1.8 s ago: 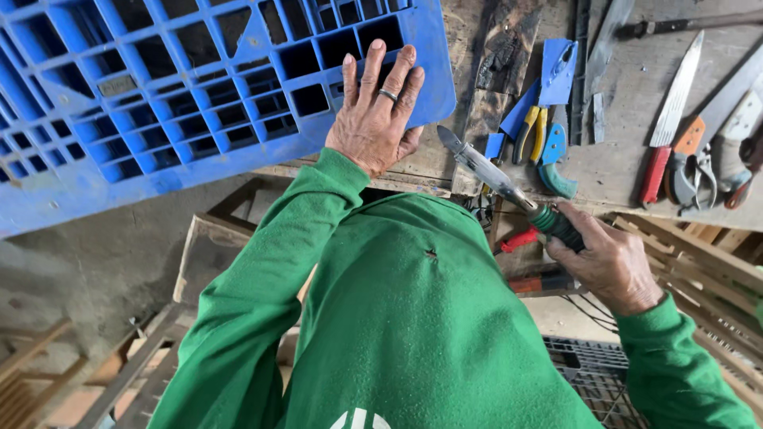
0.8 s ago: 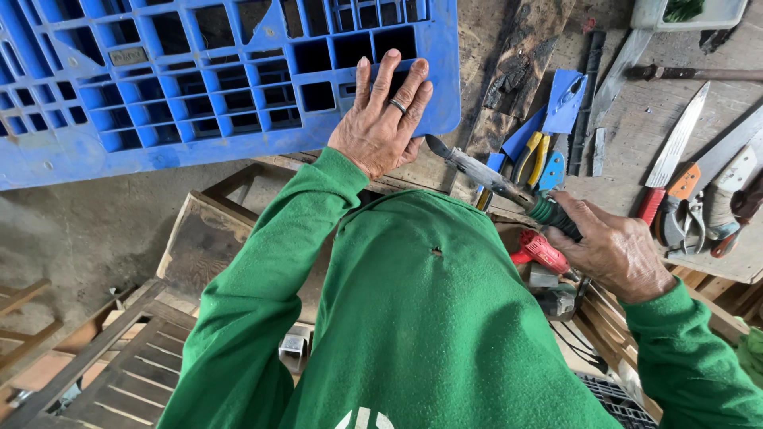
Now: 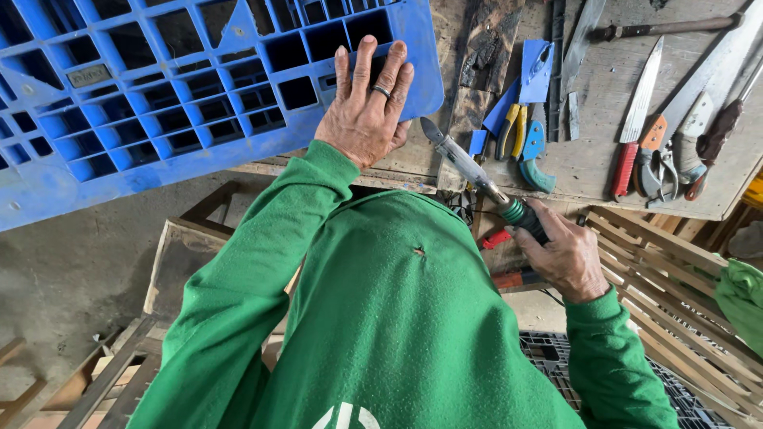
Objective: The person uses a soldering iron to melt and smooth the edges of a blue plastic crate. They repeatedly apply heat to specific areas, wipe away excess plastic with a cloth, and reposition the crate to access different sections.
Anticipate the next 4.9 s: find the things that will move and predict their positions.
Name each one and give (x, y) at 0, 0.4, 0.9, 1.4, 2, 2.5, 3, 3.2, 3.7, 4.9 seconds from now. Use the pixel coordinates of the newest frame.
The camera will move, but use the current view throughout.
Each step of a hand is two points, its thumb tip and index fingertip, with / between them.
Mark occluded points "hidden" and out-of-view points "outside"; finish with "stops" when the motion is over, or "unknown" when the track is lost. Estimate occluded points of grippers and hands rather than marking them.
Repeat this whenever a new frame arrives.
soldering iron with green handle: (491, 191) (488, 192) (487, 180) (483, 178) (454, 199) (428, 216) (408, 208) (408, 204) stops
left hand: (404, 120)/(408, 64) (406, 122)/(408, 65) (404, 125)/(402, 66) (401, 124)/(401, 67) (401, 127)/(400, 68) (376, 43)/(380, 0) (385, 27)/outside (386, 27)/outside (386, 25)/outside (382, 21)/outside
right hand: (517, 233)/(530, 198) (510, 233)/(526, 200) (516, 222)/(530, 191) (508, 215)/(523, 191) (461, 240)/(480, 226) (409, 265)/(419, 246) (414, 254)/(402, 245) (415, 247)/(402, 244) (419, 246)/(405, 245) (421, 241)/(407, 242)

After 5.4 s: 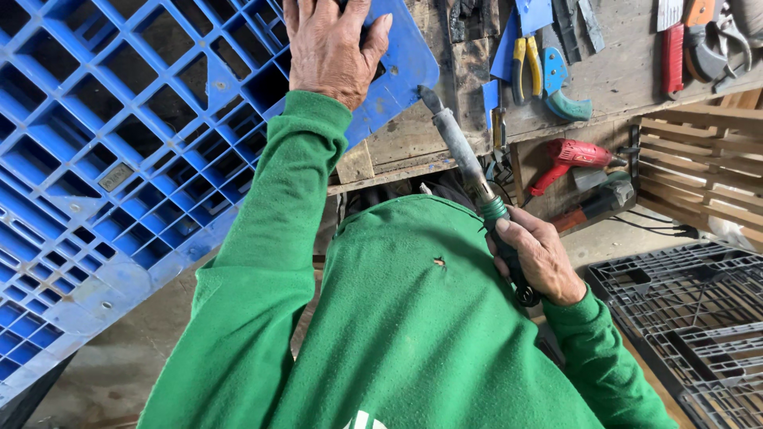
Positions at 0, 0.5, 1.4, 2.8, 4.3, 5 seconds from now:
soldering iron with green handle: (476, 181) (468, 189) (445, 197) (509, 142) (454, 203) (460, 203)
left hand: (385, 21)/outside (390, 19)/outside (382, 2)/outside (391, 20)/outside (385, 16)/outside (384, 17)/outside
right hand: (501, 222)/(489, 234) (500, 225)/(482, 230) (461, 239)/(443, 239) (582, 189)/(569, 131) (469, 246)/(463, 246) (484, 244)/(480, 252)

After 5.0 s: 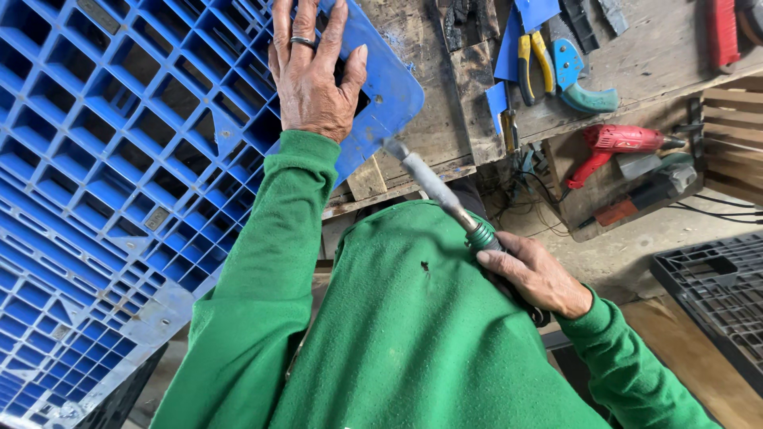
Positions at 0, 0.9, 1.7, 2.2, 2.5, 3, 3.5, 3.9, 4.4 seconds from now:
soldering iron with green handle: (459, 214) (504, 170) (548, 136) (550, 114) (548, 102) (582, 59) (362, 19) (280, 17) outside
blue plastic pallet crate: (119, 185) (119, 185) (119, 185) (185, 135) (187, 158) (197, 183) (223, 205) (184, 191) (47, 197)
left hand: (363, 48)/(342, 4) (401, 92)/(360, 24) (413, 142)/(359, 78) outside (379, 4)/outside (396, 12)/outside (459, 193)/(427, 167) (304, 321)/(304, 331) (302, 307)/(295, 318)
right hand: (483, 254)/(483, 261) (510, 224)/(500, 224) (555, 201)/(563, 171) (581, 162)/(571, 169) (578, 145)/(572, 157) (605, 112)/(597, 114) (422, 67)/(415, 43) (343, 61)/(331, 45) (339, 38)/(337, 14)

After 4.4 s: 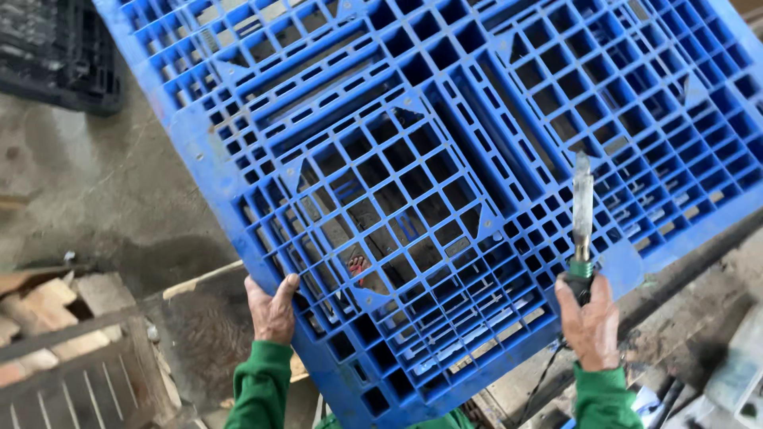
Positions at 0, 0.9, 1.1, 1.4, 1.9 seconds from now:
soldering iron with green handle: (582, 244) (653, 211) (616, 270) (605, 265) (599, 253)
blue plastic pallet crate: (435, 101) (444, 149) (447, 156) (461, 140) (458, 133)
left hand: (291, 277)/(269, 268) (297, 245)/(295, 245) (276, 237)/(272, 241) (268, 218)/(252, 231) (257, 245)/(252, 259)
right hand: (560, 282)/(571, 275) (639, 253)/(665, 246) (611, 305)/(641, 291) (599, 303)/(620, 287) (586, 287)/(604, 279)

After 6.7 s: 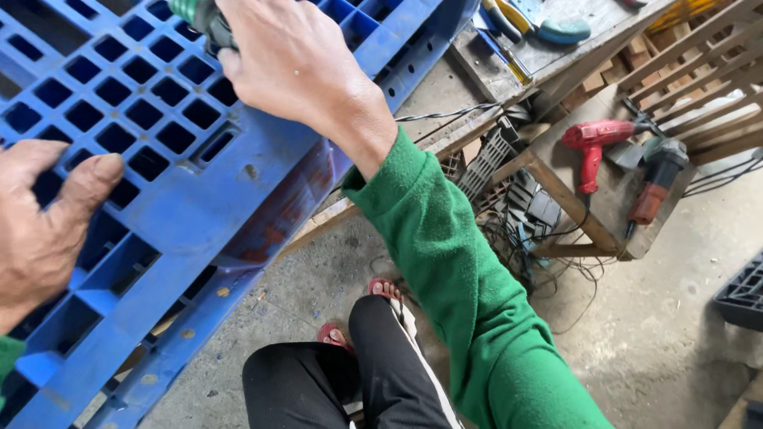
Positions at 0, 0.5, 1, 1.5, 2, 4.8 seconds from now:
soldering iron with green handle: hidden hidden (364, 338) outside outside outside
blue plastic pallet crate: (155, 155) (77, 306) outside stops

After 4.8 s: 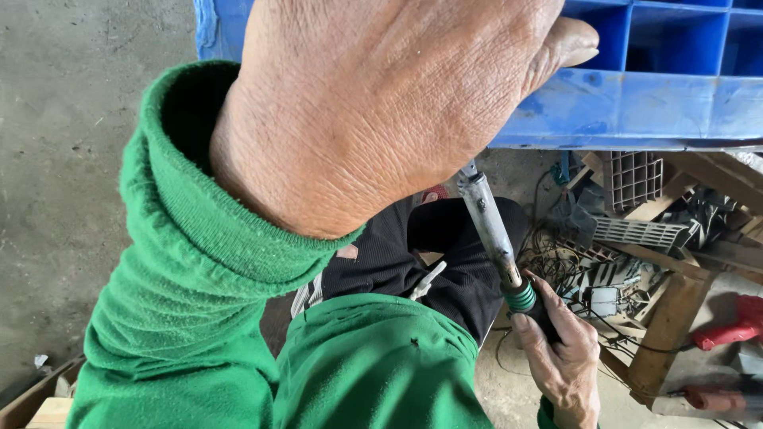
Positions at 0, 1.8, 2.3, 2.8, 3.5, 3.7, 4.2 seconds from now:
soldering iron with green handle: (505, 262) (528, 235) (452, 264) (434, 251) (429, 233) (428, 235) (437, 234)
right hand: (519, 315)/(534, 273) (551, 290)/(575, 241) (450, 314)/(479, 287) (424, 293)/(453, 264) (412, 280)/(424, 268) (407, 286)/(420, 269) (620, 116)/(639, 83)

